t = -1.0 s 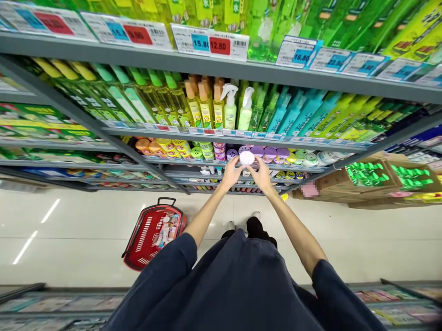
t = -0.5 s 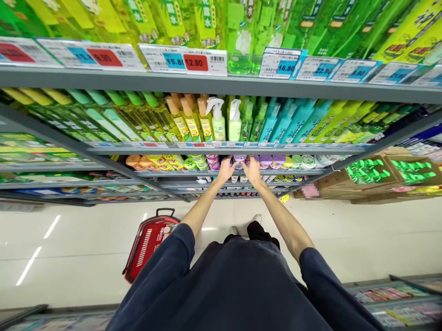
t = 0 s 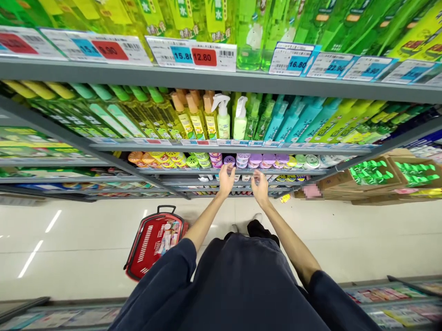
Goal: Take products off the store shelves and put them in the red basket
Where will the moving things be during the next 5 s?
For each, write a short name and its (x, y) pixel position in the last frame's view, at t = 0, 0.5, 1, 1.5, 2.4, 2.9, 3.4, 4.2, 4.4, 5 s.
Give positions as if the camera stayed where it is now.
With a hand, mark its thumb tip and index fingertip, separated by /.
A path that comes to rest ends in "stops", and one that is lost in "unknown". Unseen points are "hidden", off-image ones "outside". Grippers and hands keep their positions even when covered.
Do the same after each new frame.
white cream tube with red label: hidden hidden hidden hidden hidden (147, 245) (190, 226) (245, 252) (235, 232) (224, 183)
left hand: (235, 167)/(234, 163) (236, 171)/(236, 168) (236, 168)/(234, 168) (208, 244)/(207, 246) unknown
right hand: (252, 176)/(252, 169) (248, 171)/(248, 168) (246, 169)/(246, 168) (247, 257)/(249, 254) (227, 266)/(234, 262) (206, 261)/(211, 263) (196, 230)/(197, 229) (249, 250)/(245, 246) (239, 231)/(237, 228) (224, 185)/(225, 182)

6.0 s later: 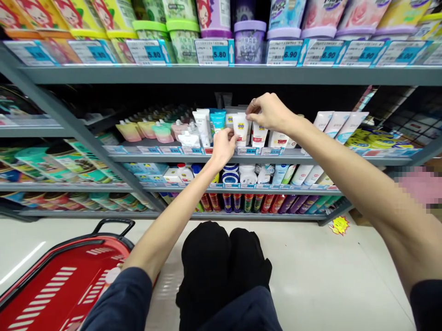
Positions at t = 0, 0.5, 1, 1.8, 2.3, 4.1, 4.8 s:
purple air freshener tub: hidden hidden hidden hidden hidden (97, 300) (235, 218)
left hand: (238, 135)/(239, 134) (240, 137)/(242, 137) (241, 138)/(244, 137) (237, 147)/(237, 147) (130, 257)/(119, 254) (99, 324)/(75, 296) (236, 222)/(225, 189)
right hand: (244, 118)/(246, 116) (249, 117)/(249, 116) (253, 119)/(250, 118) (256, 148)/(256, 149) (256, 233)/(257, 227) (231, 255)/(228, 245) (255, 233)/(240, 198)

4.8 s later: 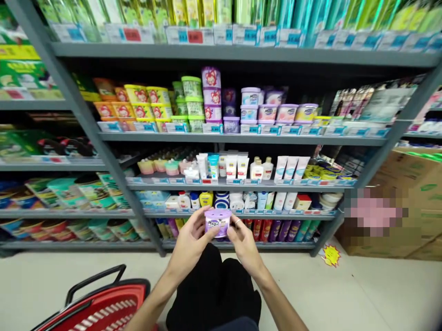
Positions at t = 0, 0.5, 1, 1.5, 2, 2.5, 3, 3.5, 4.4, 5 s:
purple air freshener tub: (218, 222) (239, 185) (248, 165) (298, 175) (280, 149) (307, 143) (300, 140) (279, 147) (266, 152) (264, 155)
pink-label air freshener tub with lavender lid: (287, 113) (287, 113) (287, 113) (287, 113) (287, 113) (287, 113) (287, 113) (287, 113) (292, 101) (268, 97)
left hand: (218, 225)/(213, 206) (235, 188)/(233, 172) (246, 166)/(239, 152) (296, 176)/(290, 163) (275, 157)/(272, 143) (306, 155)/(301, 125) (302, 150)/(292, 127) (286, 156)/(268, 137) (270, 159)/(256, 143) (270, 162)/(253, 147)
right hand: (227, 227)/(222, 211) (246, 189)/(246, 171) (257, 166)/(258, 152) (304, 178)/(309, 165) (285, 157)/(291, 140) (309, 156)/(318, 136) (339, 106)/(335, 99) (290, 114)/(289, 105) (292, 101)/(287, 91) (270, 96)/(268, 87)

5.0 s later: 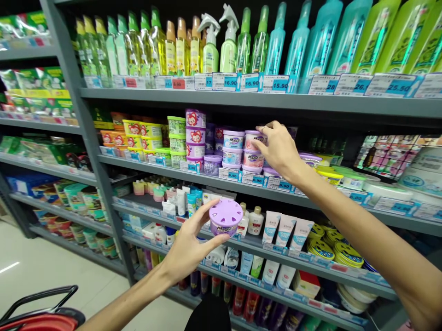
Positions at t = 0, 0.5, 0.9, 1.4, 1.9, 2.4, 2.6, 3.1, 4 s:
purple air freshener tub: (226, 217) (229, 221) (231, 221) (237, 219) (254, 189) (282, 155) (286, 154) (279, 162) (280, 162)
pink-label air freshener tub with lavender lid: (254, 141) (256, 142) (283, 132) (296, 139) (293, 143) stops
left hand: (228, 233)/(218, 201) (231, 234)/(222, 202) (233, 234)/(222, 202) (240, 231)/(229, 200) (259, 200)/(246, 170) (291, 161)/(278, 139) (293, 164)/(283, 140) (282, 172)/(279, 150) (273, 172)/(278, 149)
right hand: (254, 140)/(254, 130) (255, 144)/(256, 131) (279, 136)/(284, 121) (294, 142)/(296, 133) (300, 158)/(292, 150) (291, 158)/(287, 142) (292, 157)/(287, 144) (290, 162)/(282, 153) (300, 156)/(291, 150)

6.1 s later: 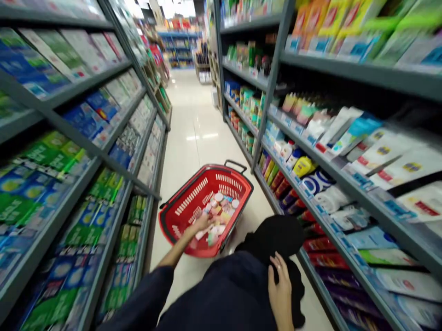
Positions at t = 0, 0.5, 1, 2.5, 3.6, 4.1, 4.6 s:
yellow and pink spouted pouch: hidden hidden (222, 194) (256, 144) (261, 121) (287, 96) (287, 98)
red shopping basket: (206, 210) (206, 210) (206, 210) hidden (197, 152) stops
right hand: (270, 268)/(267, 258) (277, 267)/(273, 263) (278, 258)/(274, 254) (267, 141)/(266, 150) (263, 118)/(267, 126) (286, 86)/(291, 91) (295, 97)/(292, 98)

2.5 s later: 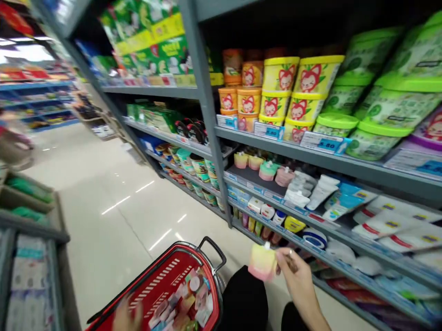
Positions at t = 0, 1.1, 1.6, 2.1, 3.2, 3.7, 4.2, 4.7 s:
yellow and pink spouted pouch: (262, 262) (261, 237) (256, 171) (248, 162) (257, 163) (259, 163) (258, 163) (243, 161)
right hand: (277, 255)/(275, 258) (268, 247)/(273, 245) (256, 170)/(263, 172) (257, 162)/(255, 164) (263, 163)/(262, 162) (266, 162)/(264, 162) (264, 162)/(264, 160) (241, 176)/(241, 177)

